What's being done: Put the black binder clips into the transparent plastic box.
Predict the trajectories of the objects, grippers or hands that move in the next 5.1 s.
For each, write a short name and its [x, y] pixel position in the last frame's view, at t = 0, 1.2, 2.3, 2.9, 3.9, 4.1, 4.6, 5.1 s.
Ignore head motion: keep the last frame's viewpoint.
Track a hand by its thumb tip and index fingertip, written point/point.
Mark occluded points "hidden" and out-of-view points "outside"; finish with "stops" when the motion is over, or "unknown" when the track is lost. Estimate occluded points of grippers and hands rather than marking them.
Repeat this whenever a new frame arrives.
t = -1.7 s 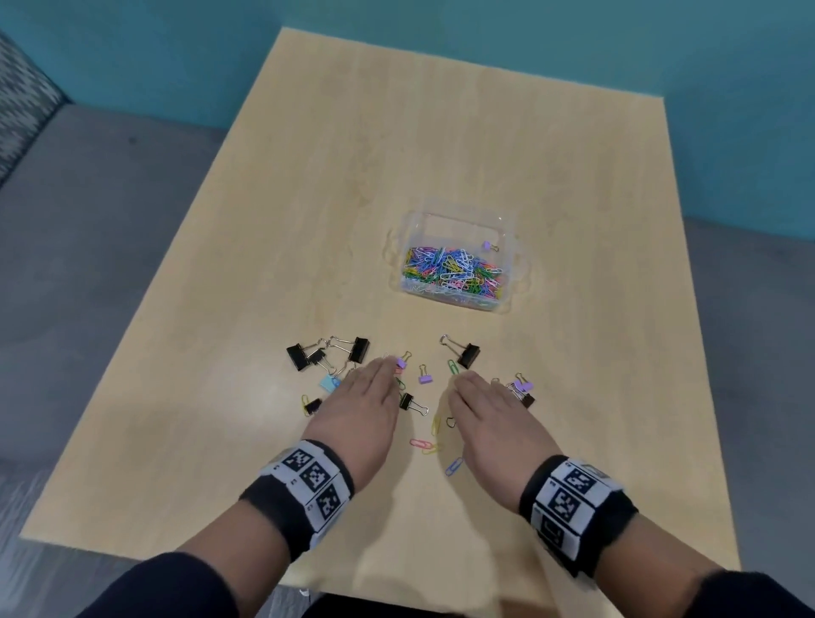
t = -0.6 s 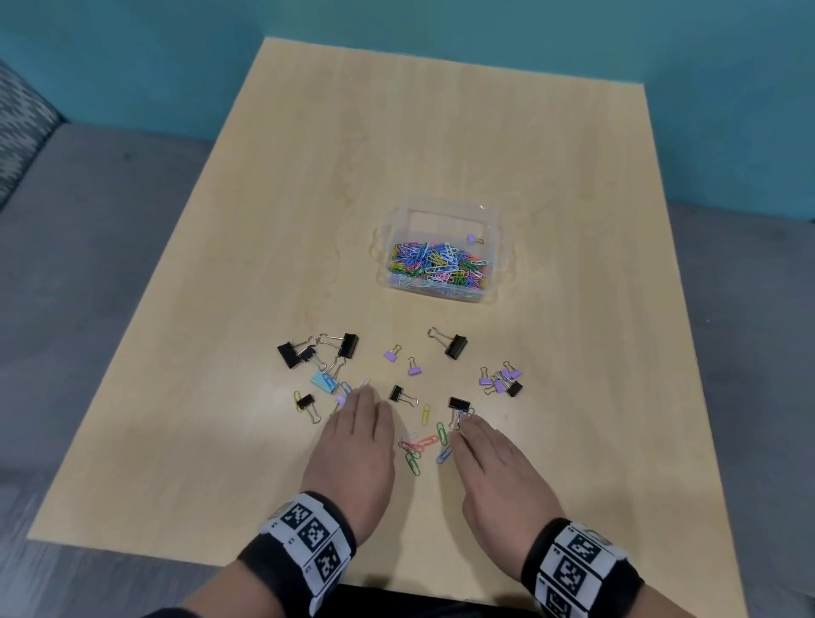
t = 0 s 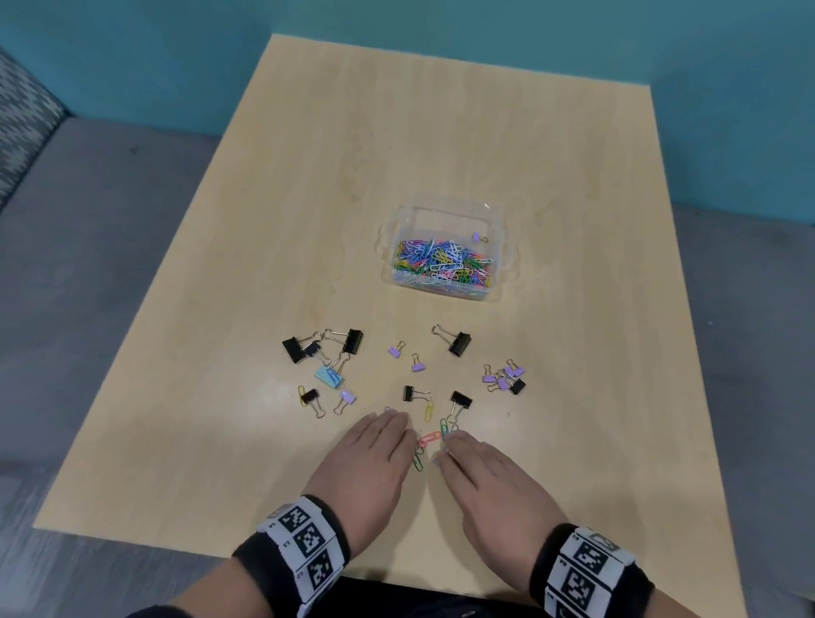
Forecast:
bunch of colored paper clips: [429, 440] [434, 452] [439, 437] [485, 344] hidden hidden hidden hidden
yellow paper clip: [429, 412] [429, 412] [429, 412] [429, 412] [459, 433] [454, 436] hidden hidden
left hand: [392, 475]/[406, 438] [413, 469]/[406, 433] [411, 433]/[424, 429] [425, 359]/[419, 361] [410, 444]/[406, 444] [408, 439]/[405, 443] [401, 463]/[415, 456] [428, 248]/[423, 240]
right hand: [481, 503]/[448, 461] [509, 485]/[502, 453] [470, 435]/[445, 429] [494, 353]/[491, 351] [463, 439]/[457, 427] [462, 434]/[462, 433] [469, 449]/[448, 432] [482, 435]/[457, 425]

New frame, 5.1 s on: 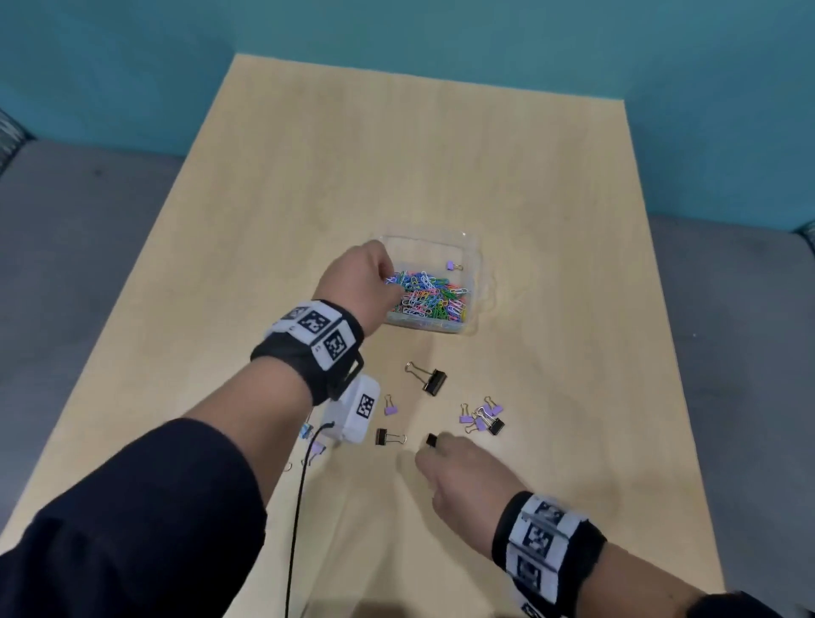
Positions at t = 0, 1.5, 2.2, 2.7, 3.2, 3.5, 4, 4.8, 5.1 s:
large black binder clip: hidden [325, 379] [360, 304] [384, 253] stops
small black binder clip: [275, 447] [275, 447] [275, 447] [275, 447] [277, 448] [257, 441] [223, 430] hidden hidden
light blue binder clip: [306, 431] [306, 431] [306, 431] [306, 431] [306, 431] [306, 431] [306, 431] [318, 430] [389, 318]
left hand: [395, 286]/[390, 278] [332, 396]/[318, 371] [378, 253]/[353, 253] [379, 227]/[373, 219] [298, 457]/[266, 452] [282, 454]/[274, 457] [231, 410]/[230, 405] [301, 395]/[294, 382] [284, 384]/[284, 374]
right hand: [457, 485]/[431, 475] [415, 384]/[408, 371] [383, 406]/[400, 394] [455, 299]/[461, 302] [430, 240]/[413, 235] [326, 397]/[300, 391] [338, 427]/[320, 418] [343, 419]/[320, 410] [416, 332]/[398, 315]

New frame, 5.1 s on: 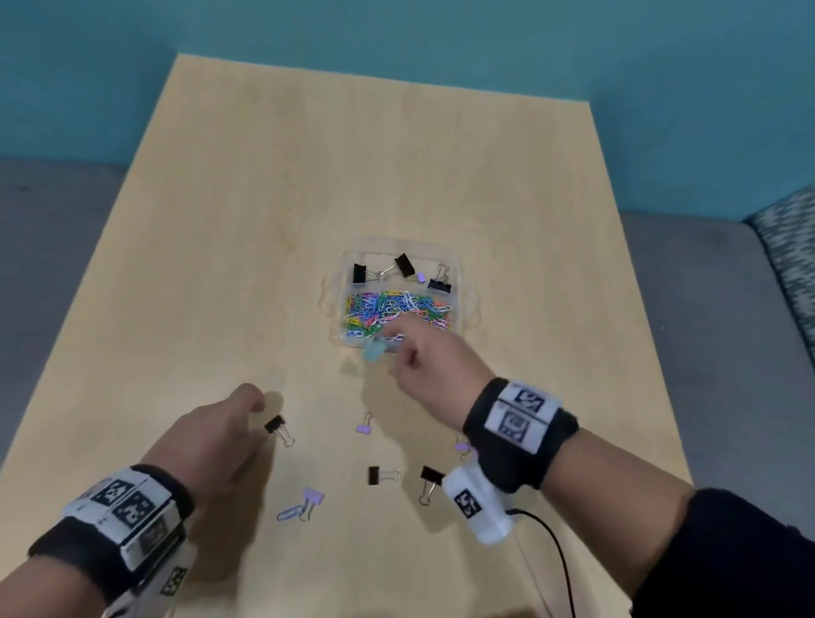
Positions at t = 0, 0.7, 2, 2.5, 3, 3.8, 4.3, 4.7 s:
small black binder clip: [275, 424] [335, 291] [377, 259] stops
medium black binder clip: [432, 475] [432, 475] [432, 475] [432, 475] [432, 475] [432, 475] [392, 394] [361, 331]
small black binder clip: [491, 450] [491, 450] [534, 436] hidden hidden hidden hidden hidden
light blue binder clip: [373, 348] [402, 270] stops
small purple binder clip: [475, 453] [475, 453] [475, 453] [475, 453] [470, 441] [472, 471] stops
small purple binder clips: [485, 434] [485, 434] [530, 445] hidden hidden hidden hidden hidden
left hand: [260, 428]/[260, 418] [352, 301]/[332, 291] [375, 477]/[387, 461] [340, 415]/[342, 420] [369, 420]/[369, 420] [402, 379]/[394, 366] [430, 489]/[434, 467] [377, 342]/[367, 337]
right hand: [403, 362]/[383, 346] [503, 380]/[484, 361] [529, 433]/[528, 428] [469, 470]/[472, 433] [471, 447]/[482, 431] [505, 450]/[500, 441] [445, 262]/[443, 262] [473, 308]/[473, 314]

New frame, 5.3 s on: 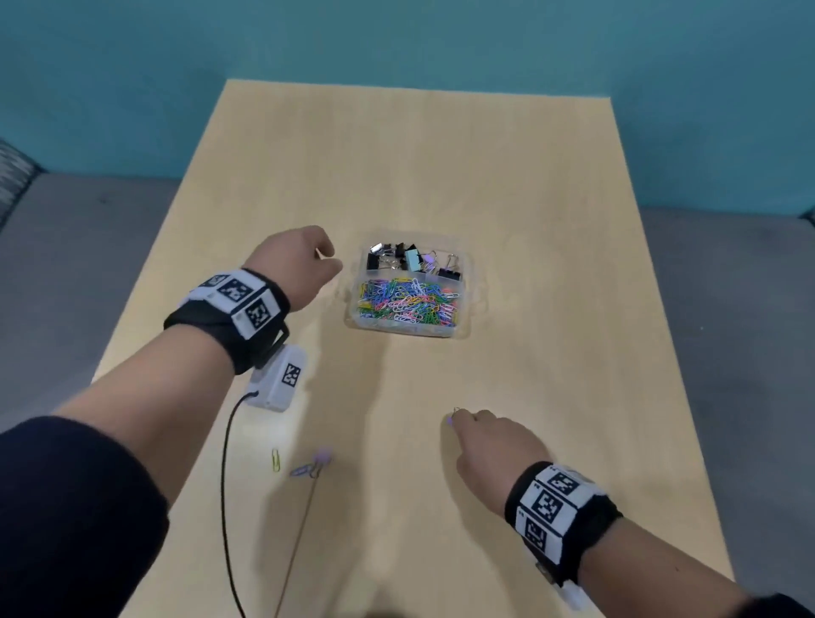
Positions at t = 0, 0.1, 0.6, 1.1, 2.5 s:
left hand: [339, 261]/[331, 259] [323, 322]/[314, 324] [325, 457]/[333, 451] [390, 244]/[378, 240] [250, 474]/[268, 467]
right hand: [480, 445]/[454, 414] [475, 436]/[456, 426] [436, 410]/[461, 407] [461, 432]/[444, 415] [318, 473]/[299, 458]

